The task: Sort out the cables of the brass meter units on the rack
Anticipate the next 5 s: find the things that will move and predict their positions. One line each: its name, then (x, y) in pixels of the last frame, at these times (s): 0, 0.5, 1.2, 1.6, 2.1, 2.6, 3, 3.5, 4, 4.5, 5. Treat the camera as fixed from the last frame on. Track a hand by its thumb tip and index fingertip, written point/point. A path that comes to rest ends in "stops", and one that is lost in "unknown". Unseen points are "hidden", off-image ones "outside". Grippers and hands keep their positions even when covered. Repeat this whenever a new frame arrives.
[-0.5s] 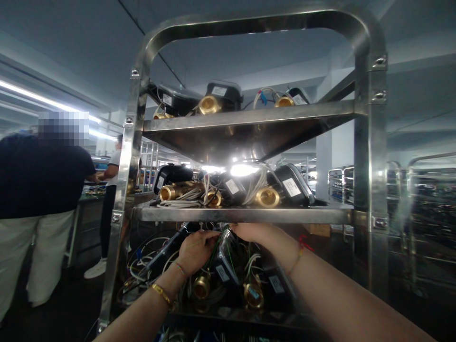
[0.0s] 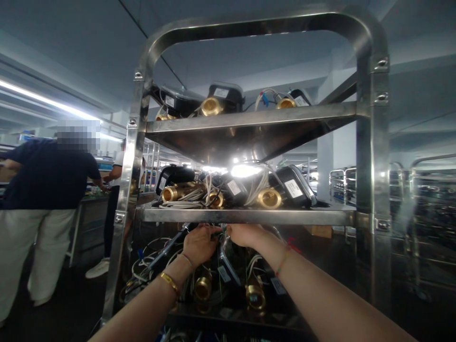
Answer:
thin green wire with small seal tag: (222, 239) (224, 241) (234, 260) (227, 262) (226, 258) (228, 264) (231, 251) (232, 234) (231, 234) (233, 237) (237, 233)
left hand: (215, 237)/(222, 233) (216, 232)/(216, 237) (200, 225)/(200, 226) (204, 227)/(206, 228) (206, 222)/(206, 225) (211, 227)/(209, 229) (217, 226)/(216, 230) (223, 235)/(227, 232) (226, 234)/(230, 226) (228, 234)/(236, 231) (232, 237)/(230, 240)
right hand: (228, 228)/(226, 229) (230, 232)/(231, 242) (239, 256)/(244, 265) (254, 302)/(247, 296) (253, 298)/(247, 295) (252, 304)/(246, 299) (241, 261)/(241, 263) (234, 235)/(241, 239) (229, 234)/(235, 240) (234, 233)/(233, 244) (242, 235)/(248, 242)

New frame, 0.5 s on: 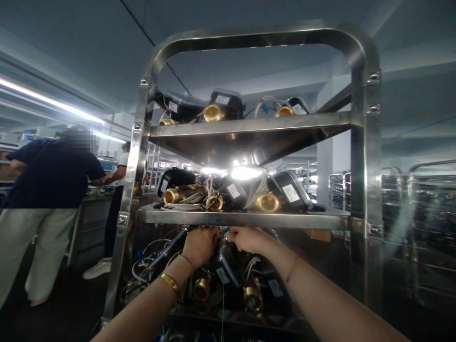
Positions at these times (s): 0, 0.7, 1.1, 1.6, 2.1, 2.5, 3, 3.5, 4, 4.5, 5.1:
thin green wire with small seal tag: (223, 243) (232, 262) (226, 264) (225, 260) (227, 265) (230, 253) (231, 236) (230, 236) (232, 239) (237, 236) (236, 235)
left hand: (216, 234)/(215, 239) (200, 227)/(200, 228) (204, 229)/(206, 230) (206, 224)/(206, 227) (211, 229)/(209, 231) (217, 228)/(216, 232) (223, 238)/(227, 235) (225, 236)/(230, 229) (227, 236)/(235, 234) (231, 240)/(229, 242) (231, 238)/(230, 244)
right hand: (229, 235)/(231, 244) (238, 258)/(243, 267) (252, 304)/(246, 297) (251, 299)/(245, 297) (250, 306)/(244, 301) (240, 263)/(240, 265) (234, 238)/(240, 241) (229, 236)/(234, 242) (233, 236)/(232, 246) (241, 237)/(247, 244) (244, 236)/(242, 238)

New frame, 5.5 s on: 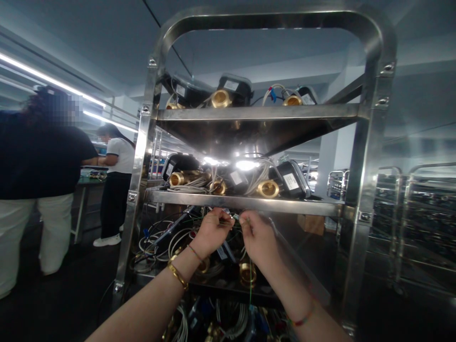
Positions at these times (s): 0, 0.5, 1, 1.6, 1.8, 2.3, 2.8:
right hand: (245, 221)/(241, 223) (242, 221)/(238, 222) (238, 222)/(234, 223) (236, 216)/(234, 223) (237, 216)/(232, 219) (237, 211)/(232, 212) (236, 221)/(232, 223)

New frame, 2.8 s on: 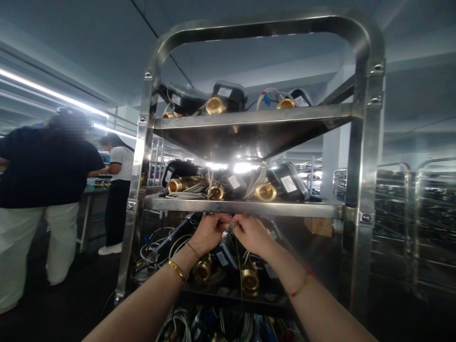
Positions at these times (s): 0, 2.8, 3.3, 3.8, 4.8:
thin green wire with small seal tag: (232, 224) (224, 219) stops
left hand: (228, 226)/(234, 226) (222, 214)/(228, 208) unknown
right hand: (235, 225)/(232, 228) (228, 211)/(228, 215) (225, 212)/(223, 213) (226, 211)/(222, 216) (226, 216)/(224, 224)

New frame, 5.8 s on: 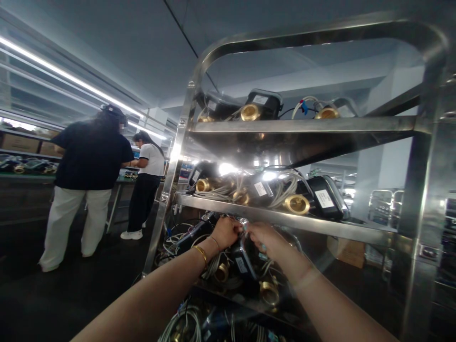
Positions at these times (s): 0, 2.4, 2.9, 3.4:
left hand: (237, 230)/(244, 233) (237, 239)/(241, 232) (242, 228)/(243, 231) (238, 231)/(242, 235)

